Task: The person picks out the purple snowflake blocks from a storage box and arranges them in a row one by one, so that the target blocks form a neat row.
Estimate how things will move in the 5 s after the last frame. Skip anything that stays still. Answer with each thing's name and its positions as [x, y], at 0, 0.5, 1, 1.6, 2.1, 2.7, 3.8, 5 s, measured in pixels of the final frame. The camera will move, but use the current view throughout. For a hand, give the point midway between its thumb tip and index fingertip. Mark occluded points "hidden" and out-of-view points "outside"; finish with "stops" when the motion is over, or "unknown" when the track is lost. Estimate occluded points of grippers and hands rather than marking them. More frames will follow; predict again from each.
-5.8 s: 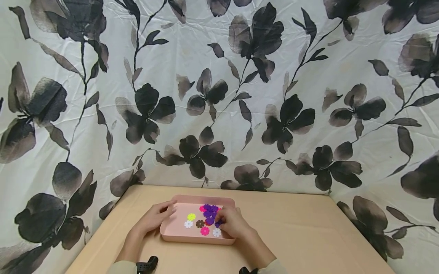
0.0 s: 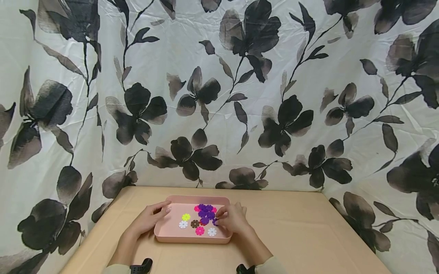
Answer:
purple snowflake block: [216, 222] [216, 222] [216, 222] [216, 222] [214, 222] [212, 226] [223, 209] [243, 209]
right hand: [214, 222] [213, 224] [215, 225] [217, 223] [211, 225] [210, 228] [220, 211] [242, 210]

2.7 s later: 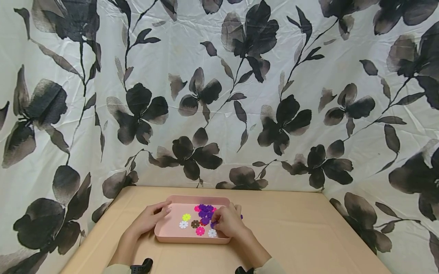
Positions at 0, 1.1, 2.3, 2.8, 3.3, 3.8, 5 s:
purple snowflake block: [213, 225] [224, 208] [244, 208] [246, 212] stops
right hand: [211, 227] [220, 210] [243, 209] [245, 214] [246, 217] [245, 216] [213, 211]

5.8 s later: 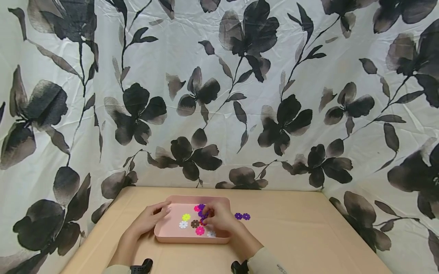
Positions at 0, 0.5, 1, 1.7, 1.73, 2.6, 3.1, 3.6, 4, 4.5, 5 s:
purple snowflake block: [204, 221] [204, 222] [204, 222] [204, 217] [204, 217] [231, 199] [240, 200] [247, 203] [251, 210] [254, 213] [254, 216]
right hand: [201, 221] [202, 225] [203, 227] [202, 220] [203, 219] [228, 200] [238, 201] [247, 205] [252, 211] [253, 215] [254, 217]

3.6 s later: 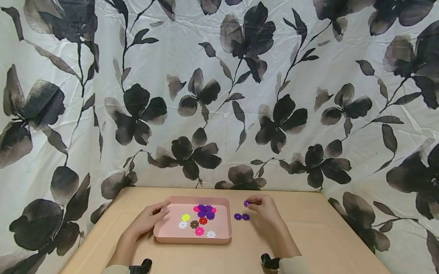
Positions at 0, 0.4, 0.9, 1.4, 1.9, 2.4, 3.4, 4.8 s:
purple snowflake block: [246, 203] [250, 210] [253, 213] stops
right hand: [246, 205] [251, 212] [253, 216] [253, 218] [253, 215] [241, 203] [215, 208] [207, 216]

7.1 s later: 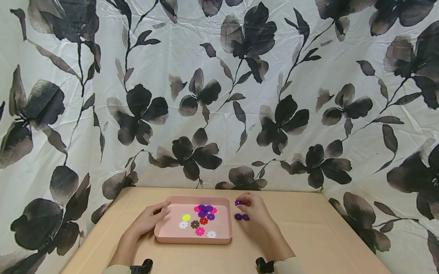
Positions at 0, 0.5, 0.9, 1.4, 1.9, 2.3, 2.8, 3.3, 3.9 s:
purple snowflake block: [237, 202] [247, 202] [253, 203] [261, 211] [262, 215] [261, 217] [262, 216] [261, 217] hidden
right hand: [236, 205] [245, 204] [253, 206] [261, 213] [261, 217] [261, 219] [261, 219] [253, 205] [235, 202]

